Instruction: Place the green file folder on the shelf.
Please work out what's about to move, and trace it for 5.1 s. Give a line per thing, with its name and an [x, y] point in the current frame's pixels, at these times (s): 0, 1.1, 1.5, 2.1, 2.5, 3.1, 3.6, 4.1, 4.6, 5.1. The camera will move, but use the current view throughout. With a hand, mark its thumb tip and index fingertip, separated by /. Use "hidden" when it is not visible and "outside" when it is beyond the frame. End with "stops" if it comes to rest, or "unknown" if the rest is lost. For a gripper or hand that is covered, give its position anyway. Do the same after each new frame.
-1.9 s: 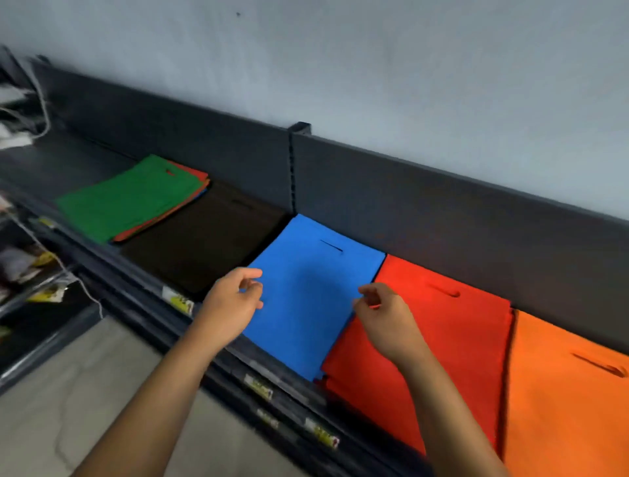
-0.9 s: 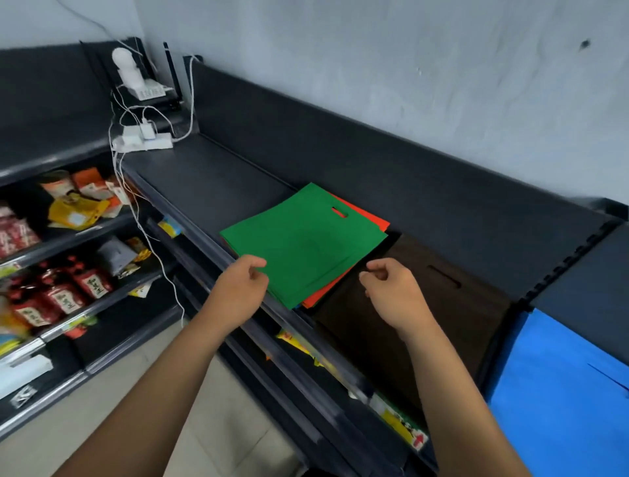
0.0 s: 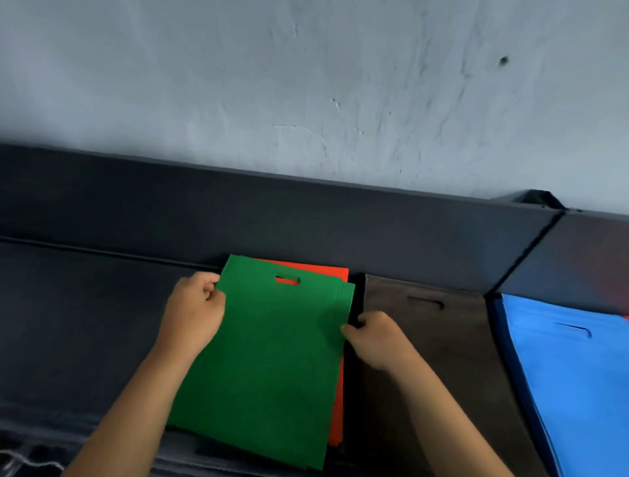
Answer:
green bag-style folder stack: [269, 356] [258, 364] [253, 364] [245, 359] [241, 353] [269, 347] [443, 424] outside outside outside
left hand: [216, 291]/[216, 274] [225, 312]/[215, 293] [227, 308]/[215, 301] [218, 309]/[212, 301] [214, 297]/[208, 295] [235, 305]/[248, 302] [382, 349]/[394, 352] outside outside outside
right hand: [343, 326]/[353, 341] [324, 344]/[319, 337] [314, 336]/[320, 337] [308, 329]/[306, 328] [310, 319]/[305, 319] [348, 340]/[341, 338] [536, 464]/[519, 458] outside unknown

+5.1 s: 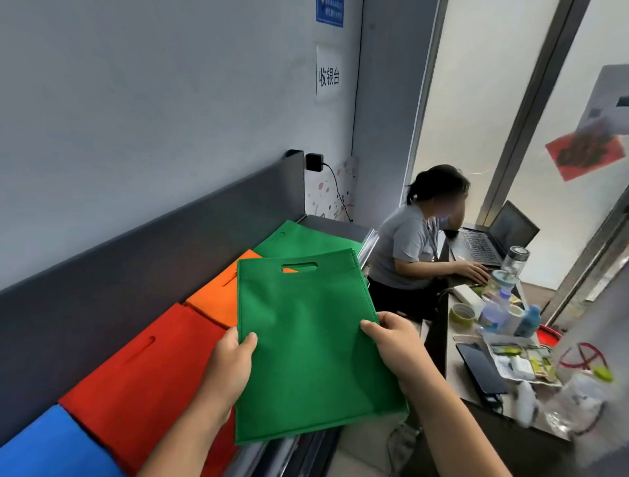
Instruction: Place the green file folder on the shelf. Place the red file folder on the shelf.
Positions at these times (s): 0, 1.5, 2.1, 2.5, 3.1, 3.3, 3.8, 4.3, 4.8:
green bag-style folder stack: [312, 342] [316, 257] [309, 245] stops
left hand: [255, 334]/[264, 330] [288, 258]/[288, 255] [225, 286]/[229, 282] outside unknown
right hand: [364, 324]/[359, 327] [331, 232]/[327, 234] [259, 252]/[256, 255] [143, 389]/[138, 390] unknown

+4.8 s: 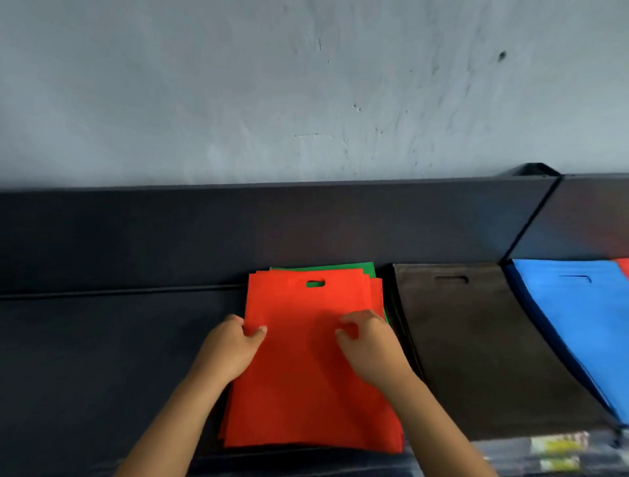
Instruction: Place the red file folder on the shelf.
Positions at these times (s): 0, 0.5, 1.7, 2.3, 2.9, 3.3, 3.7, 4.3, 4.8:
red bag-style folder stack: [311, 359] [299, 358] [294, 363] [289, 360] [390, 366] outside outside outside outside
left hand: [265, 323]/[241, 322] [254, 323]/[237, 323] [243, 337]/[242, 343] [248, 337]/[253, 314] [340, 326]/[342, 297] [540, 397]/[543, 381] outside outside outside
right hand: [340, 332]/[341, 324] [360, 317]/[364, 309] [364, 314]/[380, 309] [353, 313]/[362, 312] [458, 344]/[444, 347] outside outside outside outside

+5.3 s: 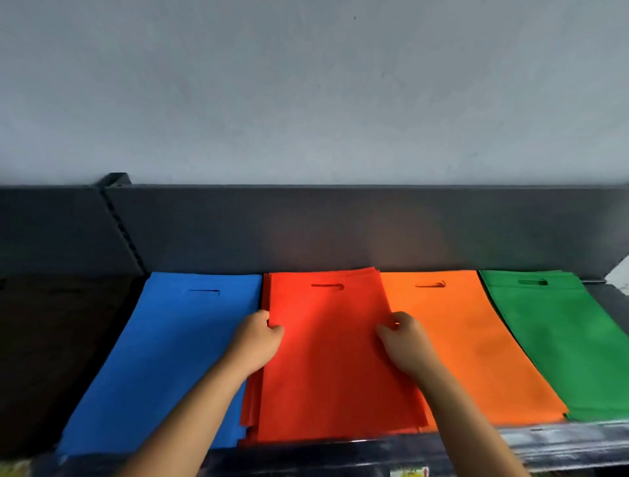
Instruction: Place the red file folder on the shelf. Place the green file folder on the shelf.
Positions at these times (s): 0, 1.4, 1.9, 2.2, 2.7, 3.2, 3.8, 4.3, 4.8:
red bag-style folder stack: [334, 352] [323, 291] stops
green bag-style folder stack: [42, 317] [42, 317] [42, 317] [42, 317] [51, 380] [88, 367] [75, 362] [71, 360] [65, 364]
left hand: [274, 329]/[272, 336] outside outside outside outside outside outside outside outside
right hand: [380, 329]/[384, 329] [83, 362]/[93, 349] outside outside outside outside outside outside outside

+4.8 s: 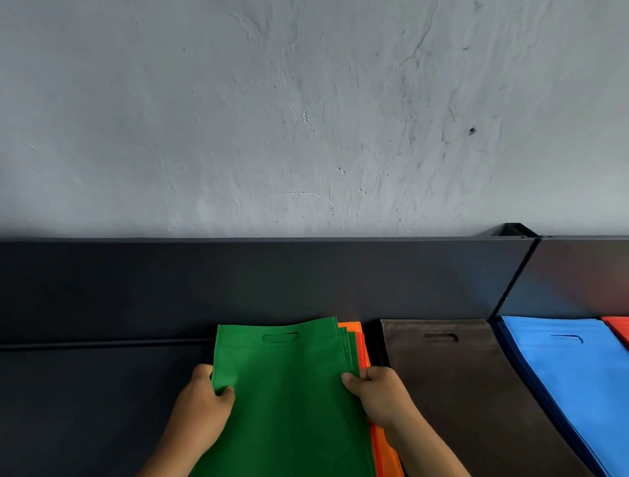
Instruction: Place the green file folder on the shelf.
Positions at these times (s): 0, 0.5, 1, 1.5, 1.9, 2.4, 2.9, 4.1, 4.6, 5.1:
green bag-style folder stack: [287, 405] [283, 420] [293, 403] [299, 408] [308, 422] outside outside outside outside outside
left hand: [228, 389]/[223, 376] [222, 380]/[225, 362] [241, 359]/[213, 342] [255, 355]/[260, 347] [270, 359]/[273, 353] [390, 378]/[397, 371] outside outside outside outside
right hand: [343, 377]/[356, 391] [334, 373]/[332, 365] [334, 365]/[327, 346] [352, 362]/[350, 355] [374, 378]/[378, 366] [530, 448]/[530, 447] outside outside outside outside

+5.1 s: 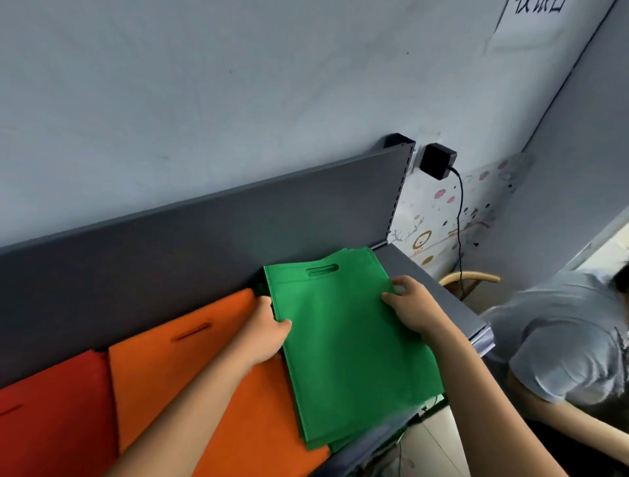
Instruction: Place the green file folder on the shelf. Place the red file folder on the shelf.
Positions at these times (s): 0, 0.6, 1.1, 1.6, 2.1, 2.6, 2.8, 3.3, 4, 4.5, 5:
green bag-style folder stack: [349, 344] [345, 341] [305, 316] stops
left hand: [289, 322]/[284, 310] [266, 313]/[258, 307] outside unknown
right hand: [382, 291]/[390, 279] [373, 285]/[383, 276] [127, 350]/[127, 339] outside unknown

